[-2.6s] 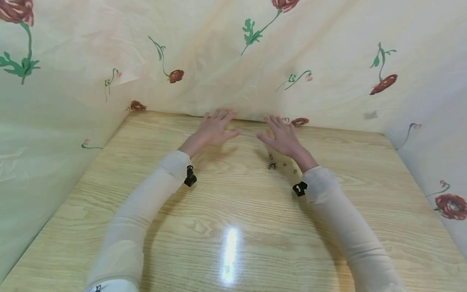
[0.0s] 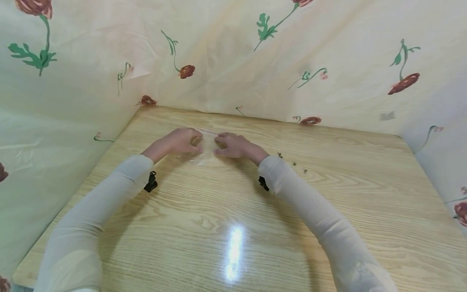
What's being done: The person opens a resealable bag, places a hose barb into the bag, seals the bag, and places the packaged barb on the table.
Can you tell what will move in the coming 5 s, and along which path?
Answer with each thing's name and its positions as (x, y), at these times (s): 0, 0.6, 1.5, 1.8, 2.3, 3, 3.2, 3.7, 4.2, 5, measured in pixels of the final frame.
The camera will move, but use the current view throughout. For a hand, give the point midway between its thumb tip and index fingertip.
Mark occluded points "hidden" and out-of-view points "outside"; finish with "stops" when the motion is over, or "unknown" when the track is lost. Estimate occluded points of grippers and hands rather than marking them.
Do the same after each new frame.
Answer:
small clear resealable bag: (205, 148) (210, 148) (213, 153) (213, 155) (212, 156) (212, 156) (211, 155) (212, 147) (220, 133) (243, 129)
left hand: (210, 143) (216, 146) (220, 156) (218, 157) (217, 157) (218, 159) (217, 157) (217, 147) (225, 127) (248, 121)
right hand: (222, 145) (224, 152) (227, 157) (227, 158) (225, 161) (223, 157) (223, 157) (227, 152) (234, 139) (255, 131)

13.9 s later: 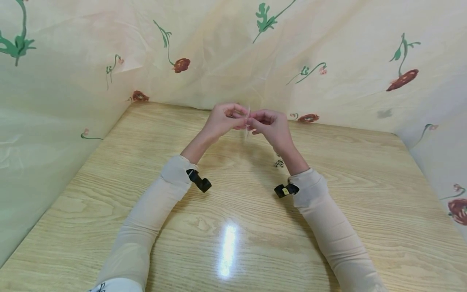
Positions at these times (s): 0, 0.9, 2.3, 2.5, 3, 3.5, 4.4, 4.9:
right hand: (256, 118) (258, 118) (261, 121) stops

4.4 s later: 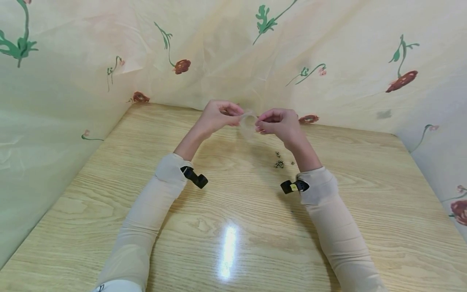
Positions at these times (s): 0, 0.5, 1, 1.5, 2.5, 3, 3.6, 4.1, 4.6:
small clear resealable bag: (249, 123) (250, 123) (250, 124) (249, 124) (248, 125) (248, 127) (251, 129) (250, 133) (250, 134)
left hand: (250, 116) (260, 112) (268, 124) (265, 123) (261, 124) (260, 127) (263, 131) (263, 135) (263, 136)
right hand: (265, 122) (264, 122) (263, 122) (263, 123) (261, 124) (265, 126) (277, 122) (287, 129) (296, 142)

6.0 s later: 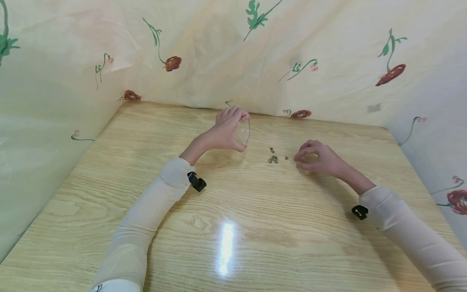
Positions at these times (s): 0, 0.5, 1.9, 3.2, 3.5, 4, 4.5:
small metal hose barb: (298, 165) (298, 165) (297, 165) (275, 128) (270, 121) (266, 123) (259, 128)
right hand: (305, 163) (305, 166) (304, 165) (284, 130) (278, 123) (275, 125) (269, 130)

